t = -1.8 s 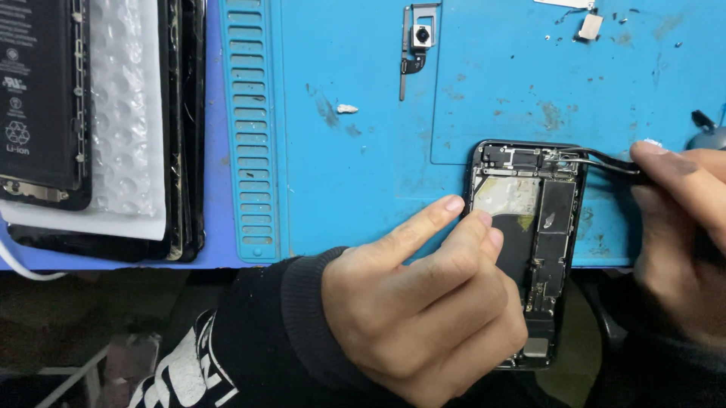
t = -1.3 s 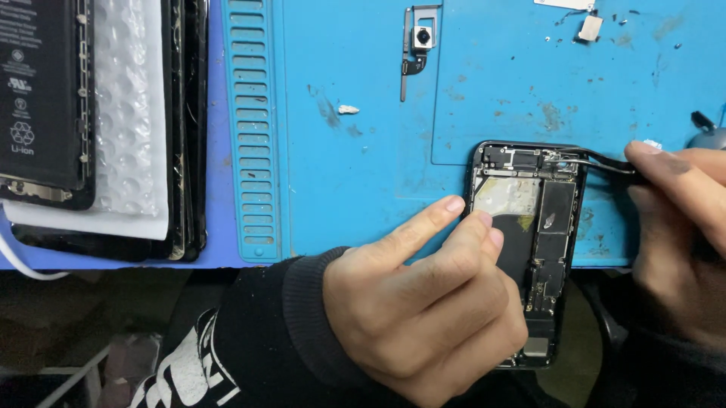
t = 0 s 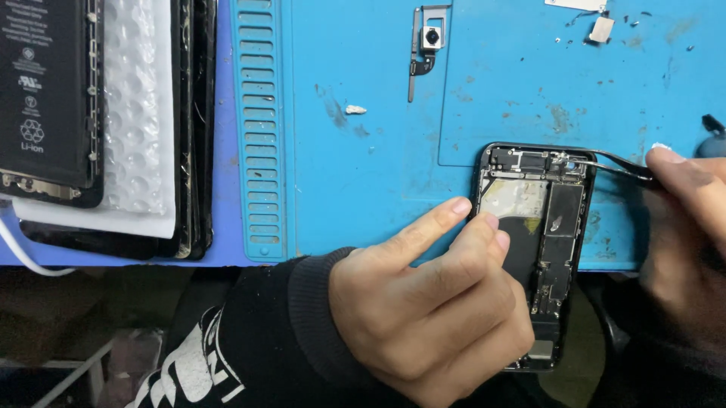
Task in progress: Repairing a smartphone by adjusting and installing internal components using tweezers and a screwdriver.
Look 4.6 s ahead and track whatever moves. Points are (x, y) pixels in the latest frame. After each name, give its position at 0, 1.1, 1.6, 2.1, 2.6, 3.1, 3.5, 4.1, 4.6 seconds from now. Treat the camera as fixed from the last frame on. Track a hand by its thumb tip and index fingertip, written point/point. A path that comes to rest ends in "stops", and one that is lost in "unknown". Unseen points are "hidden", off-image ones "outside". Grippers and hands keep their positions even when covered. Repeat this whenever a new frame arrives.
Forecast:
curved black tweezers: (643, 173) (634, 175) (630, 171) (632, 173) (633, 173) (632, 178) (643, 181) (649, 190) (661, 221)
left hand: (471, 281)/(476, 293) (486, 290)/(483, 296) (474, 290)/(481, 291) (471, 296)/(483, 296) (472, 294)/(482, 295) (471, 287)/(476, 296) (475, 271)/(475, 293) (477, 272)/(466, 295) (476, 247)/(481, 291)
right hand: (658, 204)/(663, 188) (650, 200)/(663, 177) (647, 198)/(650, 169) (652, 194)/(646, 169) (651, 195)/(642, 168) (646, 197)/(636, 176) (661, 205)/(656, 191) (660, 211)/(656, 191) (684, 212)/(685, 172)

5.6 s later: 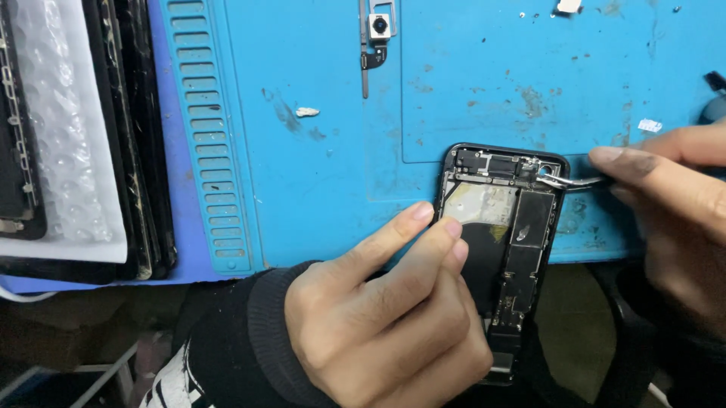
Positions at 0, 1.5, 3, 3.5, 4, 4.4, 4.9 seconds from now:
opened black smartphone: (489, 264) (483, 270) (485, 269) (483, 268) (475, 276) stops
curved black tweezers: (613, 179) (624, 177) (615, 175) (646, 170) (623, 313) (586, 311) (599, 302)
left hand: (436, 243)/(428, 295) (437, 250)/(428, 309) (427, 270)/(425, 309) (441, 282)/(430, 312) (443, 287)/(426, 313) (431, 285)/(424, 316) (430, 300)/(425, 320)
right hand: (618, 189)/(608, 155) (637, 177)/(632, 166) (622, 182)/(615, 153) (647, 177)/(636, 146) (612, 246)/(567, 187) (605, 185)/(530, 193) (629, 217)/(552, 186)

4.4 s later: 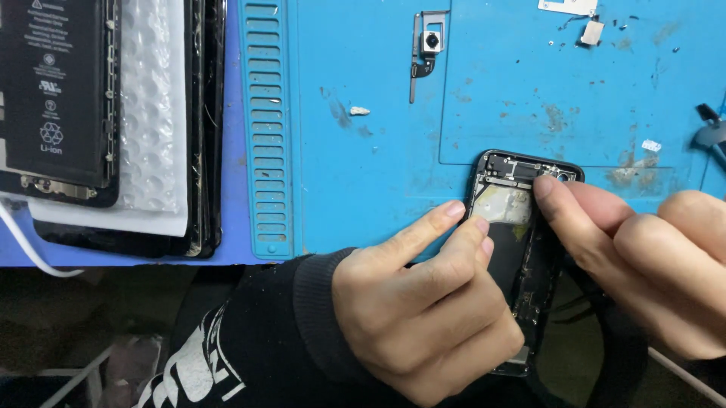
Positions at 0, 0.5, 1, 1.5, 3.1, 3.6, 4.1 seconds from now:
opened black smartphone: (507, 263) (511, 261) (507, 258) (509, 260) (520, 264) (528, 242) (514, 220)
curved black tweezers: (601, 301) (609, 297) (618, 287) (621, 288) (664, 260) (627, 251) (583, 241)
left hand: (466, 269)/(460, 297) (466, 283)/(461, 300) (466, 278)/(459, 297) (468, 283)/(461, 299) (481, 291)/(479, 300) (495, 297)/(512, 261) (471, 299)/(496, 278)
right hand: (618, 189)/(553, 192) (635, 221)/(570, 189) (595, 247)/(563, 170) (604, 229)/(570, 176) (660, 202)/(650, 198) unknown

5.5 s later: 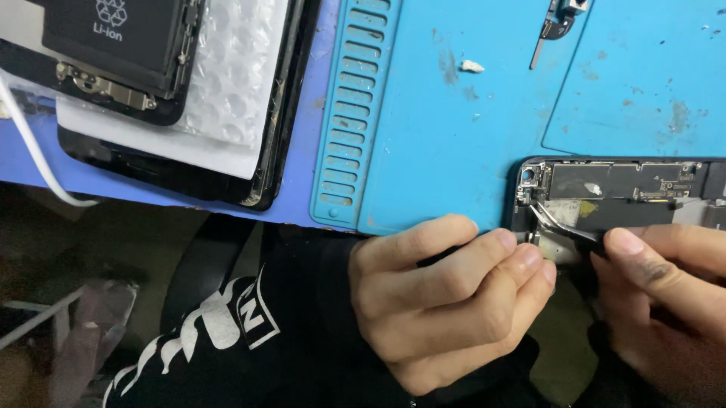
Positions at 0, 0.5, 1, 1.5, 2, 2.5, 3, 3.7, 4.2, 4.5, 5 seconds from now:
curved black tweezers: (596, 245) (598, 240) (599, 239) (653, 223) (621, 210) (615, 211) (610, 209) (604, 207) stops
left hand: (492, 263)/(533, 267) (496, 257)/(536, 265) (500, 247)/(540, 259) (493, 249)/(539, 264) (493, 269)/(536, 273) (482, 274)/(532, 271) (494, 265)/(540, 271) stops
right hand: (603, 256)/(614, 241) (604, 250)/(613, 228) (602, 252)/(621, 234) (660, 257)/(666, 219) (632, 233)/(653, 195) (630, 226)/(635, 202) (620, 231)/(642, 202) (647, 214)/(628, 205) (630, 206)/(617, 199) (636, 211)/(616, 202) (630, 206)/(616, 203)

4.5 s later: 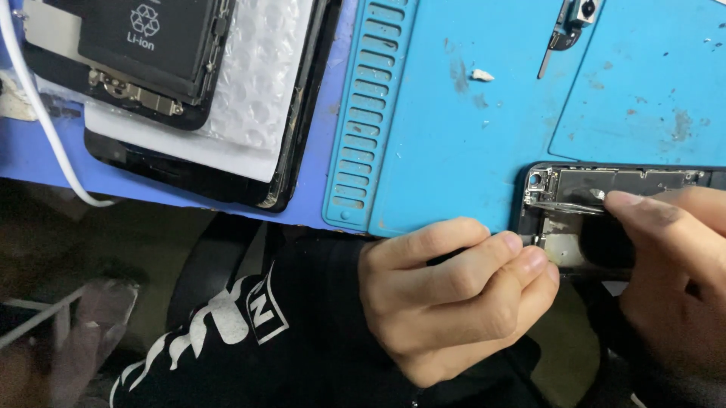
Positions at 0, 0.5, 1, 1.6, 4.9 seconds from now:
opened black smartphone: (636, 223) (638, 224) (635, 223) (632, 223) (633, 246)
left hand: (502, 265)/(551, 268) (504, 268)/(551, 270) (504, 268)/(551, 270) (500, 269)/(547, 269) (464, 297)/(507, 301)

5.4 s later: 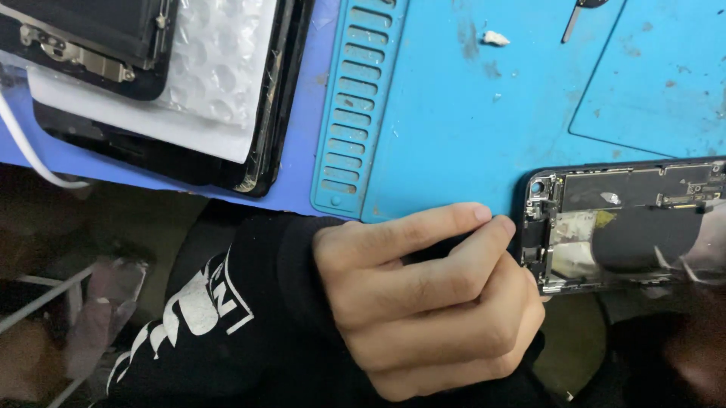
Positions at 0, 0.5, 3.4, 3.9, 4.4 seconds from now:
opened black smartphone: (649, 226) (655, 226) (683, 243) (659, 246) outside
left hand: (455, 282)/(493, 289) (454, 289)/(499, 287) (500, 293)/(481, 308) (614, 386)/outside outside

